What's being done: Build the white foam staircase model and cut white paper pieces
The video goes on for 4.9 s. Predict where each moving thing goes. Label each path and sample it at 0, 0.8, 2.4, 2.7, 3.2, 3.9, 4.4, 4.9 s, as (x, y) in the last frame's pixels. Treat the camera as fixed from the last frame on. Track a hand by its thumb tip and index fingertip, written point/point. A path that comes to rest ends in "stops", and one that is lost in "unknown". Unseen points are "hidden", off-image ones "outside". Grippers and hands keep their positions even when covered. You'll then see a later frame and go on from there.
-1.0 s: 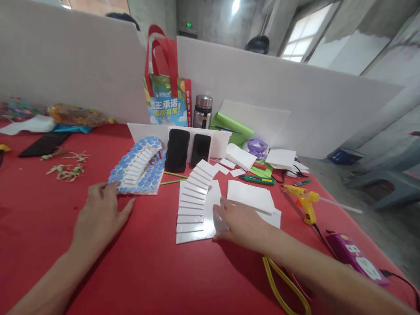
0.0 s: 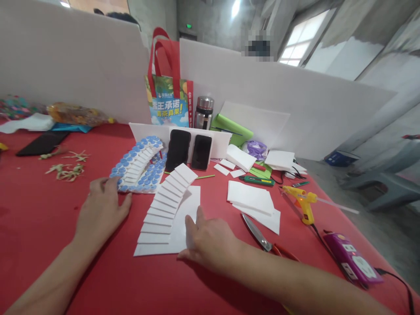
white foam staircase model: (168, 216) (170, 217) (138, 236) (143, 240) (177, 240) (178, 197) (175, 198) (178, 193)
left hand: (129, 191)/(119, 179) (127, 190)/(113, 177) (124, 183)/(126, 173) (112, 190)/(110, 183) (123, 192)/(115, 191) (125, 195)/(114, 190) (124, 194)/(117, 196) (141, 197)/(141, 195)
right hand: (177, 263)/(189, 217) (180, 264)/(196, 219) (138, 304)/(162, 232) (154, 308)/(170, 242) (195, 290)/(200, 237) (189, 232)/(197, 201) (187, 230)/(197, 202) (264, 234)/(272, 233)

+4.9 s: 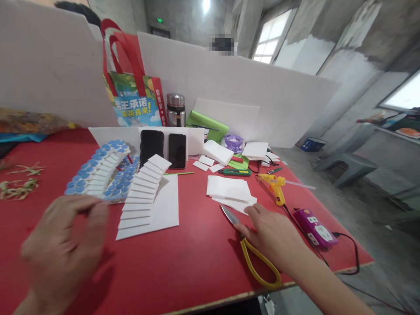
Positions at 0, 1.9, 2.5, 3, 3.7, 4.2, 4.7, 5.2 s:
stack of folded white papers: (230, 192) hidden (209, 186) (210, 195) (216, 174) (226, 182) (221, 171) (221, 171)
white paper sheet: hidden hidden hidden hidden hidden hidden (233, 181) (212, 186)
left hand: (101, 207)/(103, 205) (206, 183)/(204, 178) (204, 186)/(193, 173) (203, 185)/(188, 173) (194, 179)/(183, 169) (197, 184)/(195, 178) (195, 206)/(198, 213) (199, 182)/(202, 188)

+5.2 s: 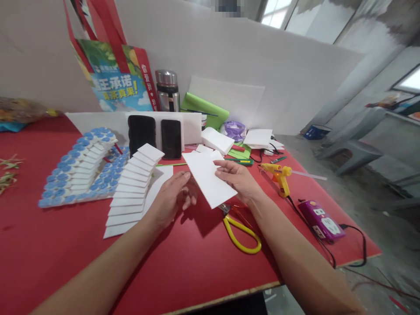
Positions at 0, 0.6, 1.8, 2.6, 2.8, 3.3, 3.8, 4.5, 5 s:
white paper sheet: (209, 178) (201, 184) (197, 181) (205, 168) (210, 172) (198, 181) (203, 179) (207, 188) (211, 187)
left hand: (193, 174)/(197, 181) (195, 176)/(196, 180) (195, 177)/(193, 173) (186, 171)/(195, 169) (189, 171)/(200, 170) (187, 174)/(185, 168) (187, 175)/(187, 170) (182, 177)/(181, 174) (181, 183)/(185, 177)
right hand: (215, 173)/(215, 164) (211, 175)/(211, 175) (206, 182)/(202, 161) (211, 174)/(214, 174) (214, 171)/(212, 168) (215, 178)/(213, 171) (221, 170)/(219, 169) (226, 171)/(226, 170) (230, 168)/(231, 168)

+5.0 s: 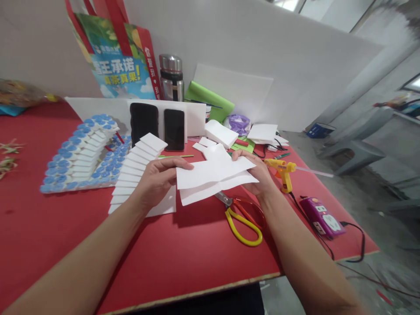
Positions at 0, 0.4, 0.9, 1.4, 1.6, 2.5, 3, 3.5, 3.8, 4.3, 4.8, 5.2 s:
white paper sheet: (215, 179) (216, 180) (211, 174) (208, 172) (208, 172) (205, 167) (208, 172) (211, 174) (213, 176) (208, 169) (202, 188) (203, 184)
left hand: (184, 174)/(189, 168) (183, 166)/(187, 169) (192, 168)/(189, 164) (186, 166)/(191, 155) (189, 167)/(191, 165) (194, 169)/(190, 162) (190, 172)/(190, 167) (186, 179)/(189, 179) (195, 175)/(189, 182) (202, 179)/(194, 167) (206, 189)/(206, 199) (205, 189)/(202, 201)
right hand: (235, 161)/(235, 161) (239, 156)/(236, 162) (226, 169)/(224, 155) (226, 161)/(225, 163) (225, 162)/(222, 164) (223, 170)/(220, 164) (232, 167)/(228, 164) (235, 164)/(236, 168) (238, 167)/(236, 171) (227, 162)/(228, 158) (216, 174)/(219, 170) (228, 159)/(230, 164)

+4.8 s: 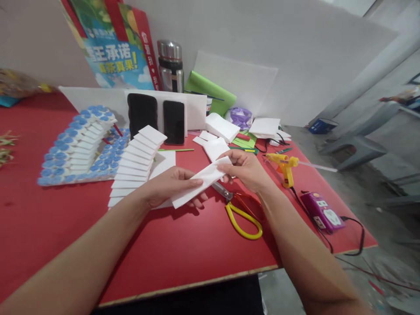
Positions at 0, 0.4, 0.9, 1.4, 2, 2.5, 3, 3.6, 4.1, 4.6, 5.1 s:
white paper sheet: (201, 182) (201, 177) (182, 157) (167, 142) (181, 155) (182, 156) (183, 157) (181, 157) (178, 167) (182, 170) (182, 170)
yellow and red handled scissors: (235, 207) (235, 207) (231, 202) (222, 162) (218, 174) (217, 174) (217, 175) (217, 176) (228, 159) (236, 193) (219, 206)
left hand: (206, 182)/(206, 193) (205, 183)/(202, 195) (194, 164)/(196, 170) (183, 153)/(185, 160) (194, 163)/(193, 170) (195, 163)/(194, 171) (194, 165)/(194, 171) (193, 164)/(193, 170) (191, 159)/(192, 159) (178, 173)/(186, 145) (186, 159)/(187, 149)
right hand: (217, 167)/(219, 163) (229, 152)/(230, 157) (244, 215)/(232, 198) (224, 182)/(219, 172) (217, 190)/(215, 181) (215, 189)/(213, 181) (213, 188)/(212, 181) (209, 188)/(213, 181) (216, 165)/(222, 168) (228, 203)/(232, 192) (213, 173)/(222, 163)

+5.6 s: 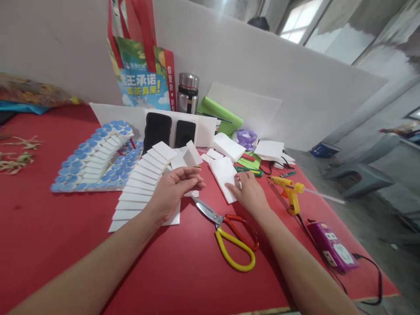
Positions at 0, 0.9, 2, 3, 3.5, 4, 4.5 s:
white paper sheet: hidden (227, 175) (219, 175) (213, 183) (216, 185) (221, 197) (219, 196)
left hand: (202, 178)/(201, 172) (203, 180)/(205, 174) (198, 172)/(202, 169) (200, 175)/(200, 168) (197, 178)/(198, 171) (197, 185)/(199, 185) (201, 184)/(198, 185)
right hand: (229, 183)/(234, 180) (234, 182)/(235, 185) (234, 172)/(241, 172) (233, 181)/(230, 173) (238, 180)/(235, 176) (244, 179)/(242, 180) (238, 180)/(238, 179)

